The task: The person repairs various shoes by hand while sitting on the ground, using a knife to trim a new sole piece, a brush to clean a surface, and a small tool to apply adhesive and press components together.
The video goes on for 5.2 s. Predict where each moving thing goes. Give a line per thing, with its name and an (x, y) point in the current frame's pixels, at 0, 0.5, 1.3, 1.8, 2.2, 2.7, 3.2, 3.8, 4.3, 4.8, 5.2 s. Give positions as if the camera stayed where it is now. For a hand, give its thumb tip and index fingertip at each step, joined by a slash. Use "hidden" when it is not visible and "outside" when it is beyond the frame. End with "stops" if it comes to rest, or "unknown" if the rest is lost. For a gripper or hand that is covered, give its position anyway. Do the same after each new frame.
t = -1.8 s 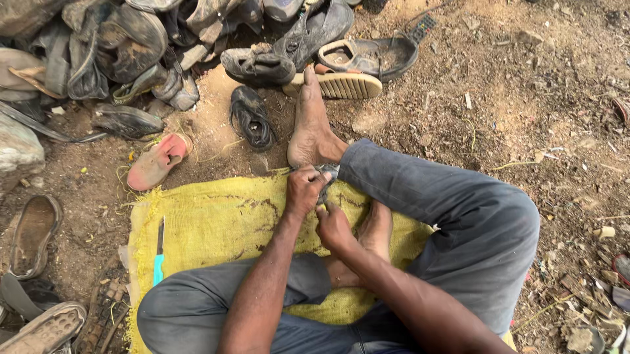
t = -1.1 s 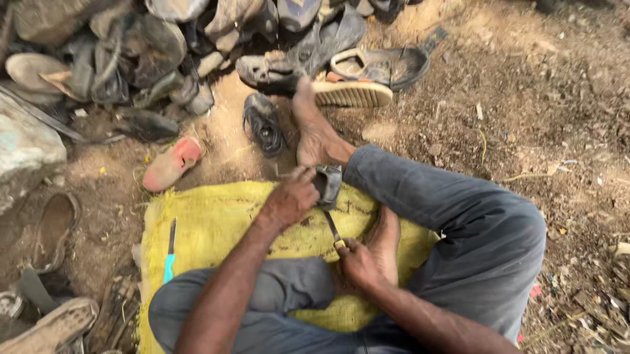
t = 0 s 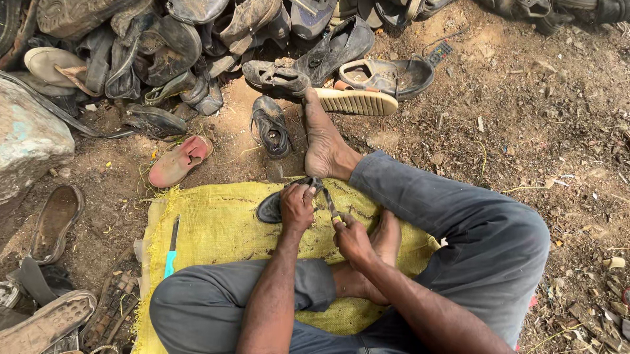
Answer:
small black shoe (upper): (285, 201) (288, 201) (284, 188) (302, 192) (298, 189) (304, 184) (298, 181) (304, 191) (284, 181) (273, 196) (275, 215)
yellow-handled knife: (335, 214) (323, 205) (305, 219) (314, 219) (314, 213) (319, 213) (314, 214) (317, 252) (322, 260) (303, 202) (312, 207)
left hand: (311, 187)/(309, 192) (306, 188)/(305, 192) (275, 181)/(283, 192) (304, 211)/(291, 196) (306, 212)/(296, 205) (310, 211)/(302, 201) (300, 204)/(289, 193) (308, 205)/(298, 194) (299, 198)/(290, 189) (292, 211)/(266, 204) (282, 217)/(256, 214)
right hand: (337, 223)/(334, 220) (325, 210)/(324, 214) (304, 227)/(307, 224) (317, 223)/(315, 217) (313, 217)/(315, 213) (318, 216)/(318, 213) (315, 218)/(318, 222) (319, 265)/(324, 269) (322, 271)/(321, 282) (314, 214)/(311, 210) (314, 226)/(303, 220)

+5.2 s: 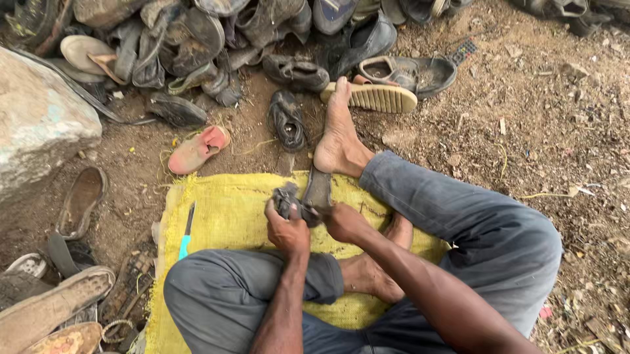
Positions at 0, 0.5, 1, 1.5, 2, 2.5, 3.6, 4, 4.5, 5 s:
small black shoe (upper): (288, 203) (277, 208) (286, 185) (298, 184) (302, 125) hidden hidden hidden hidden hidden
yellow-handled knife: (325, 198) (337, 205) (350, 214) (340, 217) (342, 219) (345, 212) (406, 79) (342, 203) (341, 207) (341, 211)
tan strapped sandal (upper and footbed): (371, 94) (371, 94) (371, 94) (371, 94) (371, 94) (371, 94) (378, 73) (297, 186) (298, 196) (280, 197)
left hand: (295, 205)/(270, 200) (282, 214)/(261, 208) (298, 196)/(293, 176) (310, 200)/(301, 185) (331, 155)/(326, 149) (306, 198)/(294, 207) (238, 210)/(245, 208) (279, 174)/(279, 168) (285, 186)/(274, 173) (248, 213)/(254, 200)
right hand: (326, 216)/(315, 209) (312, 218)/(310, 219) (355, 222)/(352, 209) (348, 226)/(341, 214) (346, 227)/(341, 210) (348, 224)/(346, 209) (408, 89)/(416, 88) (331, 218)/(336, 210) (292, 220)/(302, 183) (294, 192)/(288, 185)

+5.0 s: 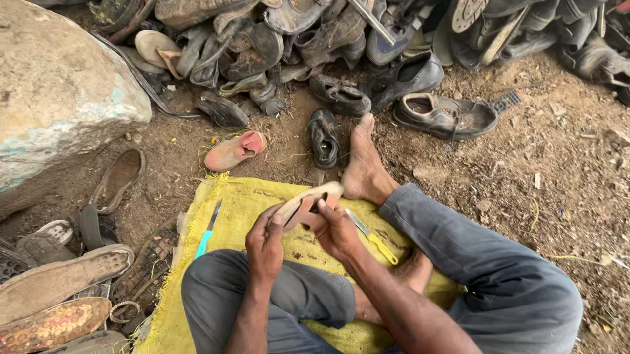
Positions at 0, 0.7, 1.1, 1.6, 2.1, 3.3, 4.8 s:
tan strapped sandal (upper and footbed): (307, 206) (324, 223) (339, 220) (324, 225) (301, 215) (276, 202) (304, 183)
left hand: (280, 215)/(285, 204) (337, 246)/(332, 235) (359, 260)/(360, 256) (355, 270)/(337, 235) (282, 226)/(304, 213) (260, 203)/(275, 196) (272, 173)/(283, 192)
right hand: (322, 205)/(317, 197) (342, 244)/(332, 228) (356, 241)/(349, 251) (362, 234)/(353, 223) (333, 207)/(323, 201) (455, 219)/(449, 208) (284, 198)/(293, 222)

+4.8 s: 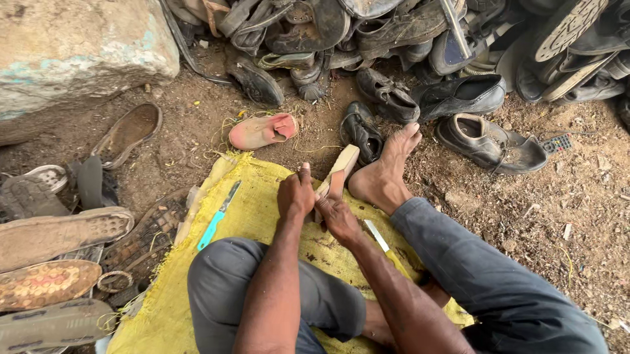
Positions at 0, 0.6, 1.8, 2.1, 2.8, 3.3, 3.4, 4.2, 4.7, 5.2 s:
tan strapped sandal (upper and footbed): (336, 181) (335, 185) (324, 213) (323, 237) (363, 235) (340, 233) (340, 233) (324, 276) (350, 249) (350, 249)
cream ribbed sandal sole: hidden hidden (309, 159) (312, 169) (339, 190) (332, 144) (328, 140) (230, 137) (306, 157) (339, 176)
left hand: (306, 164)/(310, 185) (297, 160)/(296, 174) (289, 97)/(284, 120) (287, 109)/(280, 130) (326, 144)/(319, 165) (317, 126)/(292, 126) (327, 134)/(316, 135) (193, 112)/(206, 129) (258, 116)/(270, 121) (326, 163)/(315, 145)
right hand: (317, 195)/(319, 221) (325, 215)/(324, 229) (338, 219)/(335, 219) (330, 248)/(328, 257) (320, 216)/(341, 198) (318, 184)/(343, 172) (317, 182)/(340, 174) (305, 280)/(314, 259) (345, 197)/(357, 176) (353, 184)/(357, 183)

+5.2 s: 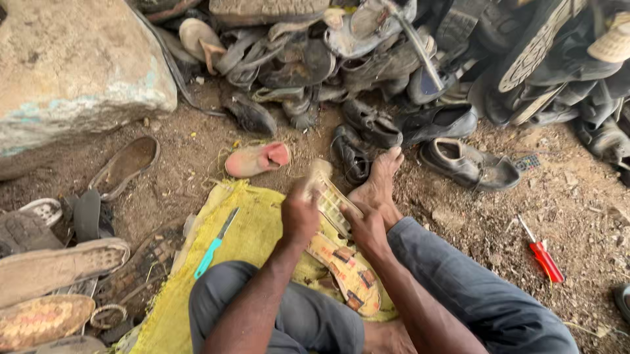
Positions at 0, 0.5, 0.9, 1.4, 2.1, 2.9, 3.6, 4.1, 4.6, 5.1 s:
tan strapped sandal (upper and footbed): (345, 273) (345, 273) (345, 273) (342, 266) (440, 269) hidden hidden hidden hidden hidden
cream ribbed sandal sole: (330, 200) (328, 208) (432, 247) hidden hidden hidden hidden hidden hidden hidden
small pink shoe: (257, 159) (257, 159) (257, 159) (257, 159) (273, 157) (321, 193) (312, 210) (342, 218) (342, 222) (345, 223)
left hand: (317, 188)/(307, 171) (277, 171)/(292, 175) (291, 162)/(293, 166) (341, 212)/(338, 199) (285, 177)/(274, 171) (308, 204)/(311, 198) (318, 229)/(307, 215) (336, 233)/(338, 233) (333, 228)/(325, 227) (336, 236)/(323, 239)
right hand: (343, 206)/(347, 206) (365, 227)/(358, 220) (431, 205)/(449, 203) (412, 199)/(419, 194) (389, 244)/(396, 229) (366, 149)/(402, 148) (388, 284)/(389, 273) (378, 288)/(385, 280) (376, 287)/(383, 278) (382, 275)/(381, 260)

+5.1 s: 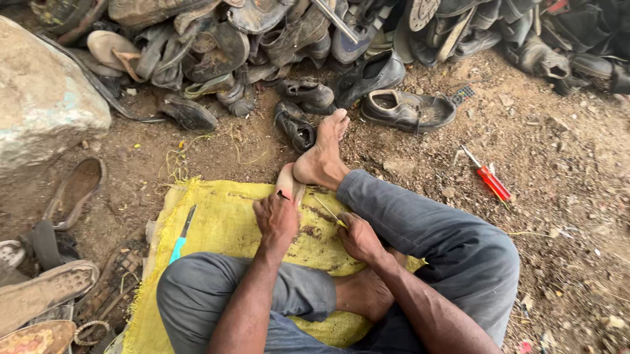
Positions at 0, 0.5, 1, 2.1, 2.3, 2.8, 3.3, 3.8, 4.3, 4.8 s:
yellow-handled knife: (336, 219) (329, 204) (311, 193) (306, 198) (337, 241) (308, 204) (307, 214) (311, 216) (312, 215) (305, 231)
small pink shoe: (288, 187) (291, 177) (298, 171) (300, 170) (303, 179) (297, 173) (301, 168) (307, 166) (307, 166) (304, 172)
left hand: (296, 204)/(286, 210) (297, 195)/(301, 198) (294, 195)/(298, 196) (299, 197)/(298, 196) (297, 192)/(294, 193) (300, 193)/(299, 192) (308, 188)/(304, 187) (309, 183)/(307, 183) (309, 178)/(307, 181) (286, 165)/(291, 171)
right hand: (342, 228)/(340, 215) (335, 220)/(334, 208) (318, 192)/(322, 207) (316, 210)/(319, 205) (343, 244)/(344, 245) (316, 215)/(310, 214) (307, 222)/(306, 222) (303, 219)/(299, 225) (304, 216)/(299, 223) (302, 244)/(299, 248)

